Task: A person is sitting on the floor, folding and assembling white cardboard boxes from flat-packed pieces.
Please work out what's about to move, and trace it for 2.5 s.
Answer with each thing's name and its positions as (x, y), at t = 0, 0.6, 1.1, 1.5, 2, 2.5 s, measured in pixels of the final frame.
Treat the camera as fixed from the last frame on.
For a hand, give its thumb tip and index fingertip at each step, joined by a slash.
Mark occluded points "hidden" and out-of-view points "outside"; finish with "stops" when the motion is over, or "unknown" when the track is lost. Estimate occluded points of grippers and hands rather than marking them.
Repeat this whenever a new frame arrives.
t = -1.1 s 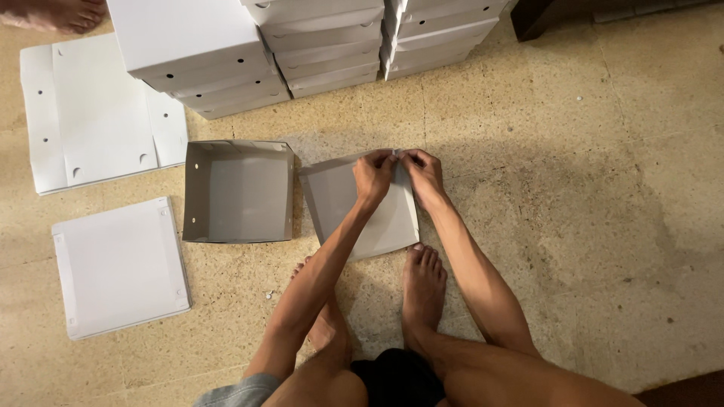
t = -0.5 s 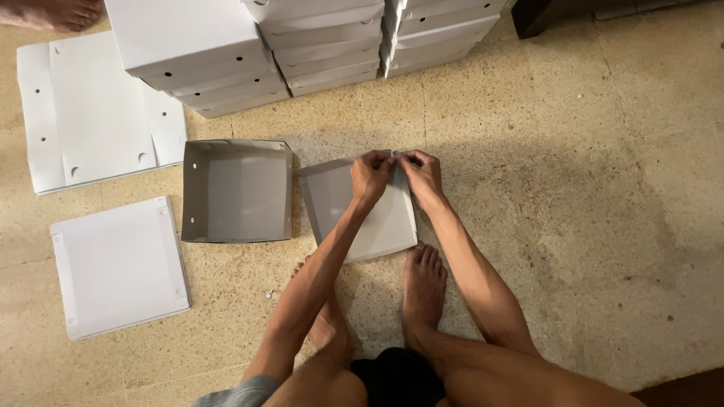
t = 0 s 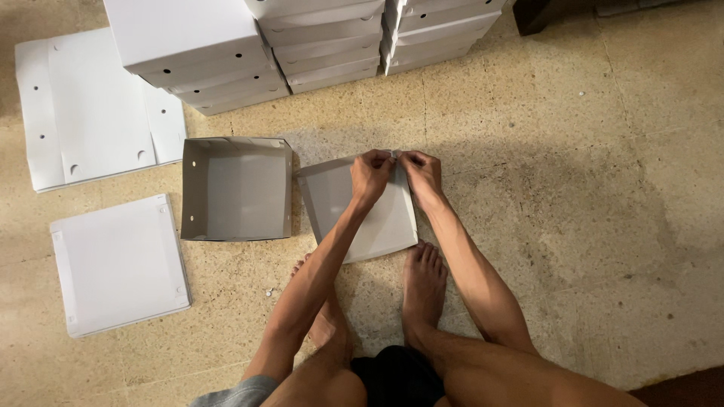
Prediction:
right hand: (394, 151)/(394, 154) (392, 153)/(391, 156) (392, 158)/(389, 158) (396, 163)/(392, 158) (397, 168)/(393, 156) (390, 165)/(388, 154)

